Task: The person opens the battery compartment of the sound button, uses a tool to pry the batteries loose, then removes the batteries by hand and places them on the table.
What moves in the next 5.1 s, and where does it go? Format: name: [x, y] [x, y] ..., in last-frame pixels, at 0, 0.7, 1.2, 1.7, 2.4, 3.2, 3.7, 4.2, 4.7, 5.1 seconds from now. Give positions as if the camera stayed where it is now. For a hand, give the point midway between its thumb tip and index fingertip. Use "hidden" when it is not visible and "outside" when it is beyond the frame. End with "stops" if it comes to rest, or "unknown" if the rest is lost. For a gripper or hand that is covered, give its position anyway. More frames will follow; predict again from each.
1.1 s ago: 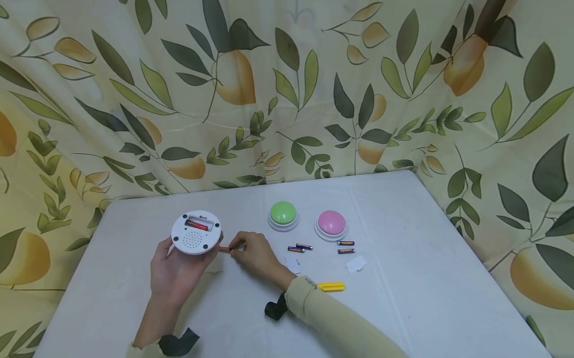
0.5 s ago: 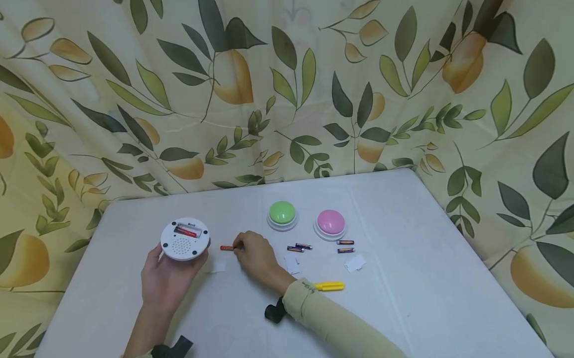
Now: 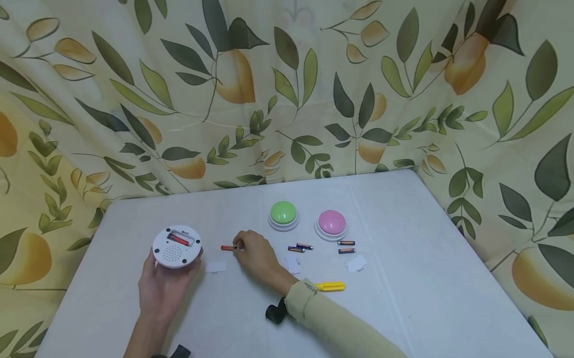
blue and white sound button: [177, 248] [188, 253] [197, 255] [207, 258] [213, 264] [204, 280] [204, 280] [206, 280] [204, 279] [202, 276]
red and black battery: [178, 240] [189, 245] [199, 245] hidden hidden [224, 240] [219, 242] [213, 248] stops
left hand: [173, 240] [183, 244] [197, 246] [210, 246] [216, 248] [198, 264] [196, 266] [198, 265] [197, 264] [198, 260]
right hand: [245, 248] [224, 243] [213, 246] [218, 246] [230, 246] [237, 235] [232, 239] [227, 244] stops

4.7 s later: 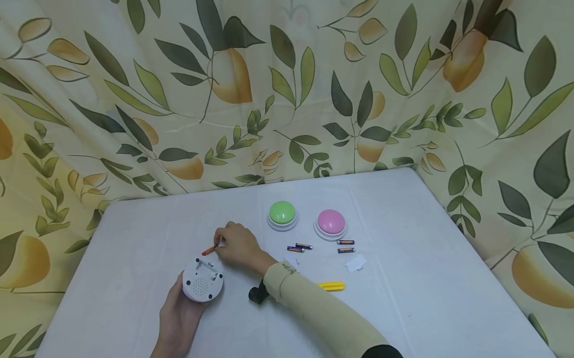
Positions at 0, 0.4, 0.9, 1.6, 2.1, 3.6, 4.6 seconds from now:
blue and white sound button: [203, 280] [201, 277] [199, 262] [201, 241] [207, 228] [225, 224] [225, 223]
left hand: [196, 265] [196, 262] [196, 250] [209, 233] [219, 224] [237, 222] [239, 223]
right hand: [227, 248] [228, 248] [225, 237] [223, 226] [226, 224] [247, 223] [249, 223]

